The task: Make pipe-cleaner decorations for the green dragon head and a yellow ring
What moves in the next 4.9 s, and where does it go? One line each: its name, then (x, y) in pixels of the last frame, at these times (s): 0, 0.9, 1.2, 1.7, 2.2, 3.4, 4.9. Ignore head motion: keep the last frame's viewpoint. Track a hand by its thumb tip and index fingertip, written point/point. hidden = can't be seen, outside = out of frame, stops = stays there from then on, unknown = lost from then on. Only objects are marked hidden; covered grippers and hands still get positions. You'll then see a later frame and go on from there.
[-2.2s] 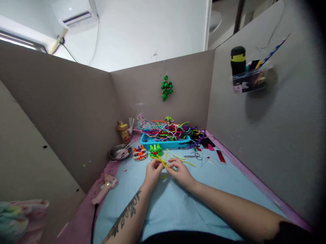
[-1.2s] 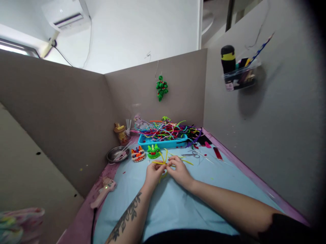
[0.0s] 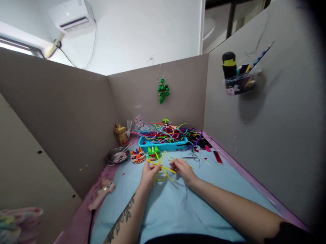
yellow pipe-cleaner ring with spokes: (162, 169) (162, 168) (162, 169) (162, 169) (167, 171) stops
left hand: (161, 164)/(155, 160) (161, 165)/(158, 163) (163, 165)/(160, 165) (161, 166)/(157, 163) (167, 172)/(161, 166) (169, 174)/(168, 172) (168, 172)/(165, 172)
right hand: (174, 160)/(171, 165) (166, 175)/(167, 173) (166, 175)/(167, 173) (166, 175)/(166, 174) (166, 172)/(168, 174) (167, 175)/(165, 176) (166, 172)/(166, 175)

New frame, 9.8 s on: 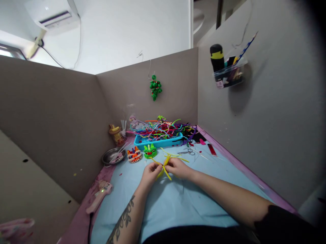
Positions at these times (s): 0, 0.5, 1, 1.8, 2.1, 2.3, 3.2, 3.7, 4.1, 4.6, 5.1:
left hand: (163, 166)/(162, 168) (165, 169)/(163, 170) (166, 175)/(162, 173) (165, 176)/(166, 177) (164, 176)/(166, 175) (164, 171)/(166, 171) (162, 169)/(162, 173) (163, 171)/(162, 176) (164, 173)/(164, 176) (165, 173)/(165, 176) (161, 171)/(164, 172)
right hand: (166, 168)/(164, 171) (163, 170)/(163, 172) (164, 173)/(165, 174) (163, 172)/(165, 174) (164, 173)/(167, 174) (164, 167)/(167, 169) (164, 167)/(162, 162) (166, 169)/(164, 168) stops

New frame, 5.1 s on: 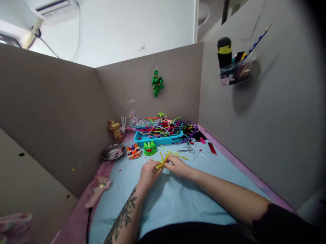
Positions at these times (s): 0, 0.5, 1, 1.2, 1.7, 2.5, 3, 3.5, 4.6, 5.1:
yellow pipe-cleaner ring with spokes: (162, 165) (162, 165) (163, 165) (161, 162) (163, 169) (163, 172) (162, 169) (163, 165) stops
left hand: (161, 168)/(164, 169) (163, 168)/(164, 172) (164, 168)/(163, 167) (160, 163)/(155, 157) (164, 175)/(167, 168) (164, 171)/(163, 170) (163, 167)/(163, 169) (163, 166)/(164, 166) (165, 168)/(159, 164) (163, 168)/(160, 163)
right hand: (165, 164)/(164, 167) (164, 167)/(166, 168) (163, 163)/(167, 166) (166, 157)/(166, 158) (168, 168)/(163, 166) (168, 170)/(162, 171) (166, 168)/(164, 168) (165, 163)/(164, 165) (163, 164)/(165, 166) (165, 162)/(167, 165)

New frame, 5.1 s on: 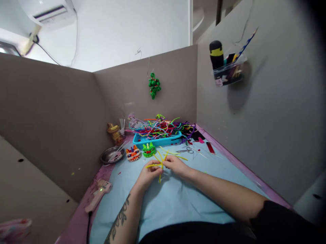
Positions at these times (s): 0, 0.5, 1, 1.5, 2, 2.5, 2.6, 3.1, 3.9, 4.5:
left hand: (162, 169)/(160, 164) (160, 165)/(159, 170) (155, 162)/(155, 162) (144, 156)/(150, 155) (160, 161)/(160, 163) (158, 161)/(157, 164) (159, 161)/(157, 164) (156, 161)/(155, 165) (161, 166)/(159, 171) (161, 165)/(159, 169)
right hand: (163, 163)/(166, 166) (165, 159)/(169, 162) (164, 165)/(168, 167) (165, 158)/(168, 162) (161, 161)/(162, 162) (160, 169)/(162, 171) (161, 169)/(161, 170) (165, 158)/(167, 161) (164, 157)/(164, 160) (164, 158)/(163, 159)

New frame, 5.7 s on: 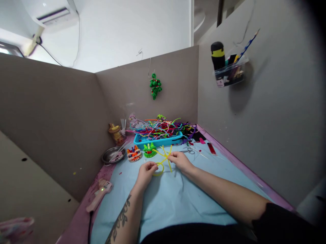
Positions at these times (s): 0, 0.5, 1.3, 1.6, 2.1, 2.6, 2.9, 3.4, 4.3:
yellow pipe-cleaner ring with spokes: (164, 161) (161, 166) (157, 167) (157, 167) (157, 166) (161, 168) stops
left hand: (159, 166)/(157, 167) (160, 166)/(161, 166) (155, 161)/(154, 166) (154, 161)/(154, 166) (157, 163)/(156, 169) (163, 167)/(161, 168) (161, 164)/(159, 166) (159, 163)/(156, 164) (162, 166)/(161, 169)
right hand: (168, 157)/(172, 160) (163, 165)/(167, 167) (166, 164)/(168, 166) (166, 164)/(168, 166) (163, 165)/(162, 169) (161, 168)/(162, 170) (161, 166)/(163, 169) (161, 165)/(164, 167) (161, 167)/(160, 167)

